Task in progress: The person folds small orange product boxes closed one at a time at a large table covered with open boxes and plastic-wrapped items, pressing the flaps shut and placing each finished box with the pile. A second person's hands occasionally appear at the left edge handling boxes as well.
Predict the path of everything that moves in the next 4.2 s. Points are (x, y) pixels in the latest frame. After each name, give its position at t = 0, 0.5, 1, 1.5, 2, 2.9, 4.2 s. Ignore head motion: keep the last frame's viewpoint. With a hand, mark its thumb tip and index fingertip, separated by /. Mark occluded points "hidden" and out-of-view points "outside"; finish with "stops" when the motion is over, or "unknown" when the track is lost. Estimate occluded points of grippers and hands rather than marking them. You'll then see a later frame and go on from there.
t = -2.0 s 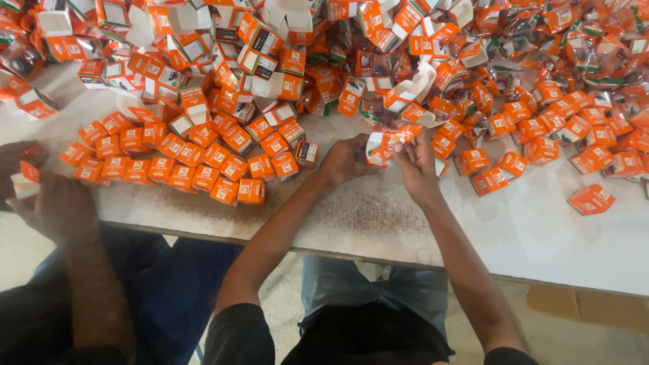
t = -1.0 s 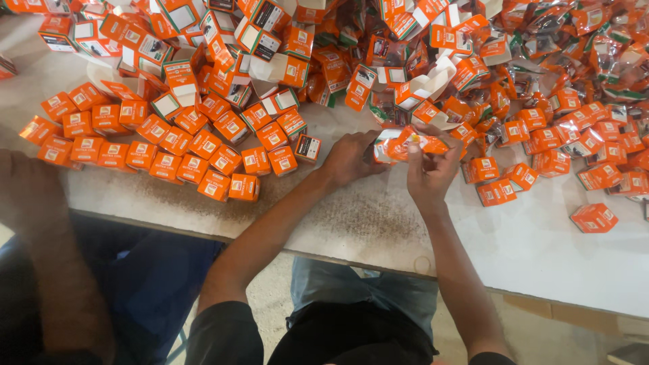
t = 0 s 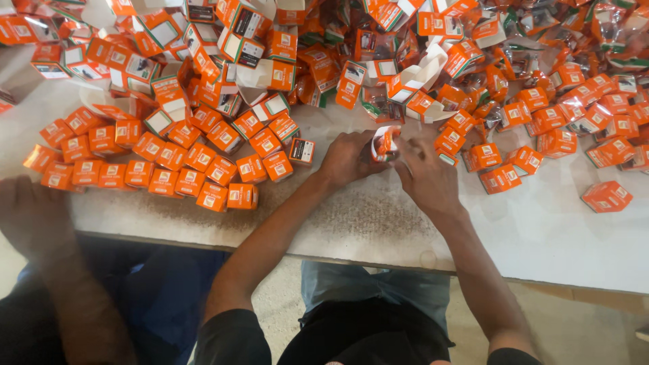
left hand: (386, 167)/(382, 137) (385, 169)/(384, 132) (381, 160)/(370, 132) (379, 155)/(384, 131) (378, 158)/(382, 129) (379, 160)/(384, 146) (379, 163)/(382, 150)
right hand: (393, 164)/(395, 137) (382, 151)/(384, 146) (372, 164)/(383, 139) (390, 157)/(405, 127) (387, 160)/(388, 138) (391, 157)/(392, 142) (394, 161)/(392, 151)

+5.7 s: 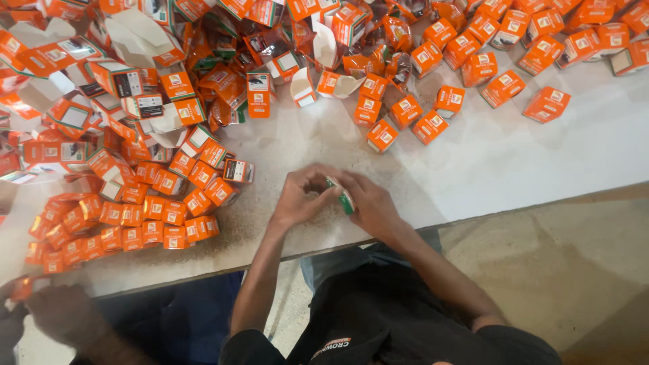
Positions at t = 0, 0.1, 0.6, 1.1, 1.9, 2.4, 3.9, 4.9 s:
small orange product box: (303, 87) (303, 87) (301, 92) (323, 173) (338, 179) (339, 185) (331, 185) (310, 149)
orange and green plastic-wrapped item: (343, 197) (339, 207) (338, 207) (376, 146) (341, 182) (339, 189) hidden hidden
left hand: (336, 189)/(335, 178) (313, 167)/(317, 163) (309, 113)/(298, 110) (318, 192)/(317, 171) (352, 201)/(318, 151) (354, 202)/(326, 159) (334, 204)/(327, 182) (309, 167)/(300, 154)
right hand: (343, 207)/(339, 171) (345, 214)/(331, 186) (338, 214)/(320, 191) (377, 154)/(380, 125) (349, 197)/(336, 179) (355, 194)/(348, 183) (333, 204)/(332, 179) (320, 162)/(308, 146)

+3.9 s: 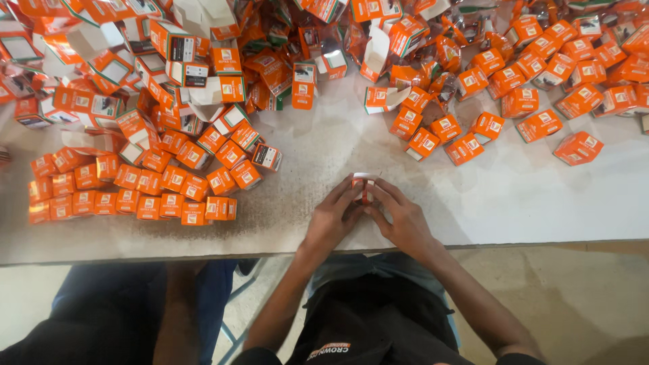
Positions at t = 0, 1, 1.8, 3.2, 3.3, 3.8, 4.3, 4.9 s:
small orange product box: (362, 190) (349, 151) (367, 130) (389, 105) stops
small orange product box: (303, 86) (303, 86) (303, 86) (337, 153) (336, 153) (340, 159) (338, 159) (336, 163)
orange and green plastic-wrapped item: hidden hidden hidden (349, 148) (343, 153) (334, 163) stops
left hand: (362, 209)/(360, 186) (344, 169)/(340, 154) (320, 137)/(324, 116) (341, 179)/(329, 130) (339, 180)/(322, 124) (339, 183)/(330, 129) (339, 181)/(332, 131) (338, 189)/(333, 134)
right hand: (364, 209)/(368, 184) (356, 165)/(349, 147) (366, 141)/(362, 131) (354, 155)/(359, 137) (346, 156)/(349, 142) (343, 177)/(333, 152) (336, 170)/(331, 147) (335, 184)/(335, 160)

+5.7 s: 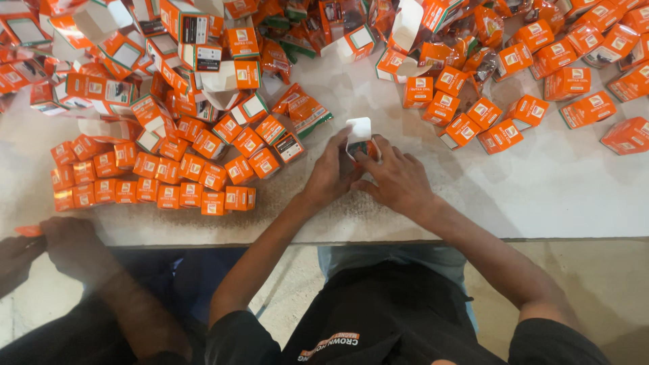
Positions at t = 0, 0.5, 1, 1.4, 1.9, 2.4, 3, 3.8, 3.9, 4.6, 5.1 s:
small orange product box: (360, 147) (366, 142) (371, 111) (369, 117) (367, 120) (367, 123) (393, 94) stops
small orange product box: (356, 43) (356, 43) (356, 43) (356, 43) (356, 43) (356, 43) (356, 43) (362, 37) (350, 36) (370, 118) (381, 128)
orange and green plastic-wrapped item: (303, 109) (303, 109) (303, 109) (303, 109) (303, 109) (303, 109) (308, 103) (355, 178) (361, 171) (406, 119) (395, 122)
left hand: (363, 166)/(346, 128) (369, 173)/(358, 140) (370, 129)/(375, 115) (365, 131)/(368, 119) (363, 131)/(364, 120) (363, 136)/(364, 118) (321, 113)/(305, 79) (343, 25)/(349, 10) (350, 27)/(358, 16) (382, 136)/(376, 96) (387, 148)/(382, 103)
right hand: (361, 189)/(359, 156) (379, 169)/(371, 145) (379, 134)/(375, 115) (385, 133)/(383, 113) (377, 126)/(374, 115) (380, 129)/(373, 116) (398, 120)/(391, 102) (360, 187)/(354, 176) (370, 171)/(360, 161) (401, 129)/(401, 94) (389, 134)/(398, 108)

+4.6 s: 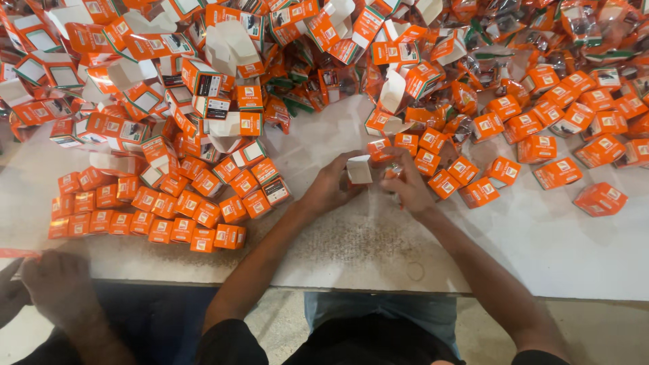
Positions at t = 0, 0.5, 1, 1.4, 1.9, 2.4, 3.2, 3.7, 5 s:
small orange product box: (359, 171) (368, 180) (369, 176) (369, 173) (374, 178) (378, 181) (370, 173) (354, 168) (357, 172)
orange and green plastic-wrapped item: (391, 174) (378, 176) (376, 172) (371, 175) (372, 181) (378, 188) hidden hidden hidden
left hand: (367, 189)/(362, 153) (372, 200)/(367, 160) (375, 197)/(369, 161) (375, 197)/(368, 162) (376, 202)/(372, 164) (378, 205)/(371, 171) (375, 197)/(367, 167) (358, 179)/(350, 152) (354, 182)/(357, 174)
right hand: (385, 184)/(385, 153) (372, 188)/(380, 165) (374, 183)/(383, 169) (379, 192)/(367, 172) (367, 193)/(375, 173) (374, 210)/(380, 178) (378, 189)/(377, 178) (358, 203)/(370, 162) (366, 181)/(372, 178)

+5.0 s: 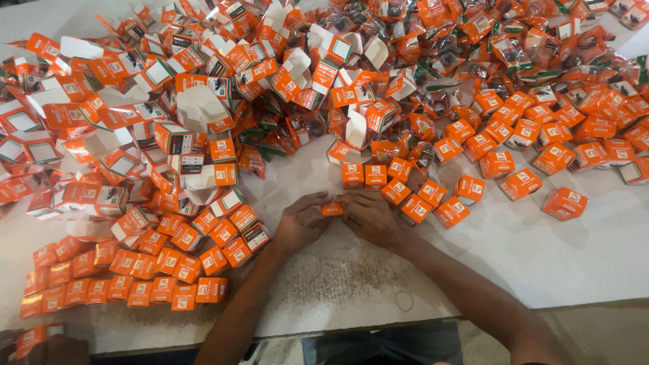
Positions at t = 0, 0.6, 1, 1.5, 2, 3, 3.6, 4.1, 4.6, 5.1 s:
small orange product box: (332, 208) (333, 202) (337, 205) (352, 197) (378, 186) stops
small orange product box: (344, 153) (344, 153) (344, 153) (344, 153) (392, 165) (322, 228) (341, 221) (337, 213) stops
orange and green plastic-wrapped item: hidden hidden hidden hidden hidden (374, 187) (344, 217) (338, 221) (352, 210) (340, 213)
left hand: (331, 218)/(332, 210) (332, 217)/(333, 206) (330, 227)/(331, 217) (322, 196)/(337, 172) (328, 190)/(322, 186) (336, 242)/(330, 203) (346, 242)/(335, 197) (347, 239)/(333, 193) (346, 243)/(333, 191) (349, 239)/(338, 192)
right hand: (341, 215)/(346, 212) (342, 213)/(339, 200) (346, 220)/(338, 210) (352, 211)/(355, 199) (387, 174)/(391, 162) (382, 181)/(387, 156) (346, 220)/(348, 208) (351, 234)/(336, 215) (355, 221)/(353, 201) (347, 226)/(341, 199)

